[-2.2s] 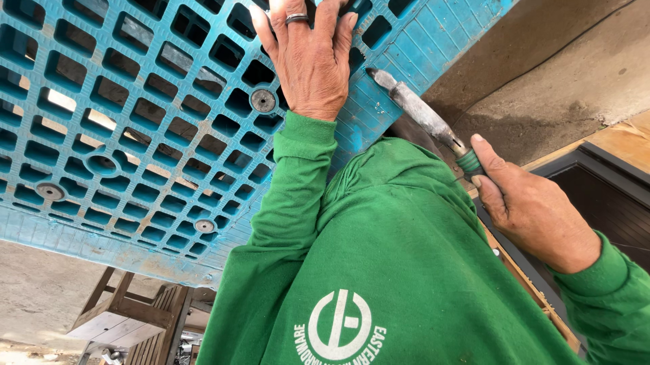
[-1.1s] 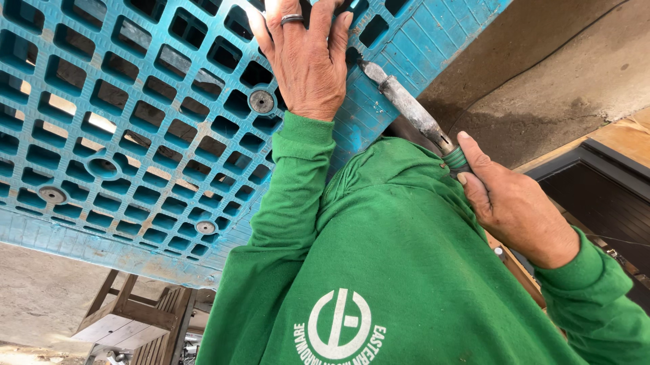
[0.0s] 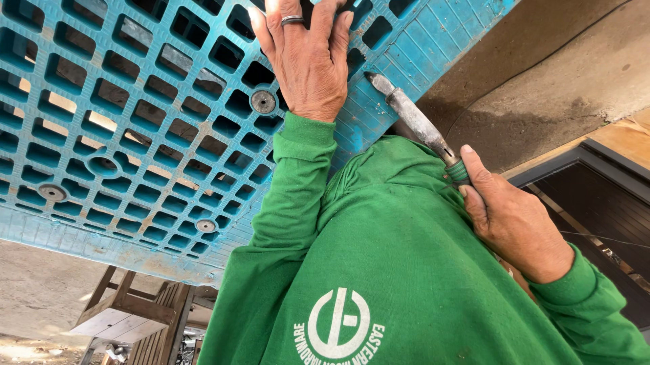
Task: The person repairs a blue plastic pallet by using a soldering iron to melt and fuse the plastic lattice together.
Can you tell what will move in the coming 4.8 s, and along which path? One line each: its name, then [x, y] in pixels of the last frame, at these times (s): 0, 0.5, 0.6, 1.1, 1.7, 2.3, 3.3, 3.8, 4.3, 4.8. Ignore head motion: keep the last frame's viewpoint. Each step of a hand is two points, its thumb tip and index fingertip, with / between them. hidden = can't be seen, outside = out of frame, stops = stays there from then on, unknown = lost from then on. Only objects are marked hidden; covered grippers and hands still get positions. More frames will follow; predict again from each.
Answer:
soldering iron with green and black handle: [440, 148] [461, 148] [474, 145] [495, 76] [494, 44] [517, 37] [502, 68] [470, 94] [454, 118] [462, 98]
left hand: [349, 15]/outside [354, 14]/outside [356, 11]/outside [358, 114]/[345, 107] [362, 115]/[353, 114] [365, 109]/[356, 110] [370, 110]/[360, 109] [362, 119]/[352, 109] [359, 118]/[344, 105] [339, 83]/[327, 66]
right hand: [462, 194]/[467, 146] [491, 190]/[487, 141] [505, 184]/[500, 136] [553, 96]/[524, 54] [568, 50]/[526, 8] [596, 38]/outside [574, 83]/[533, 43] [521, 124]/[500, 78] [494, 150]/[483, 107] [495, 137]/[491, 89]

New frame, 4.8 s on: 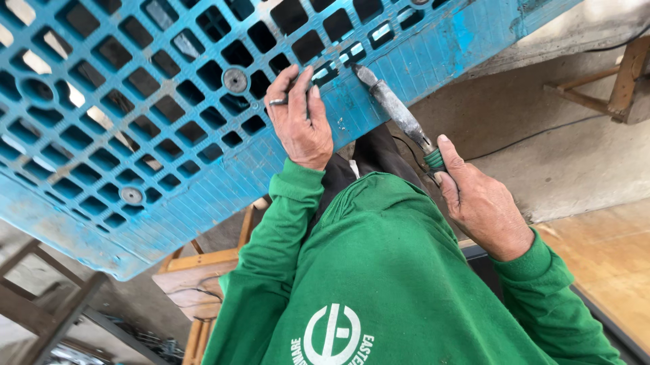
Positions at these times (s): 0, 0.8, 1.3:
soldering iron with green and black handle: [419, 137] [477, 120] [451, 114]
left hand: [315, 90]/[308, 69] [403, 24]/outside [396, 1]/outside
right hand: [440, 178]/[444, 135] [487, 175]/[489, 149] [463, 158]/[445, 157]

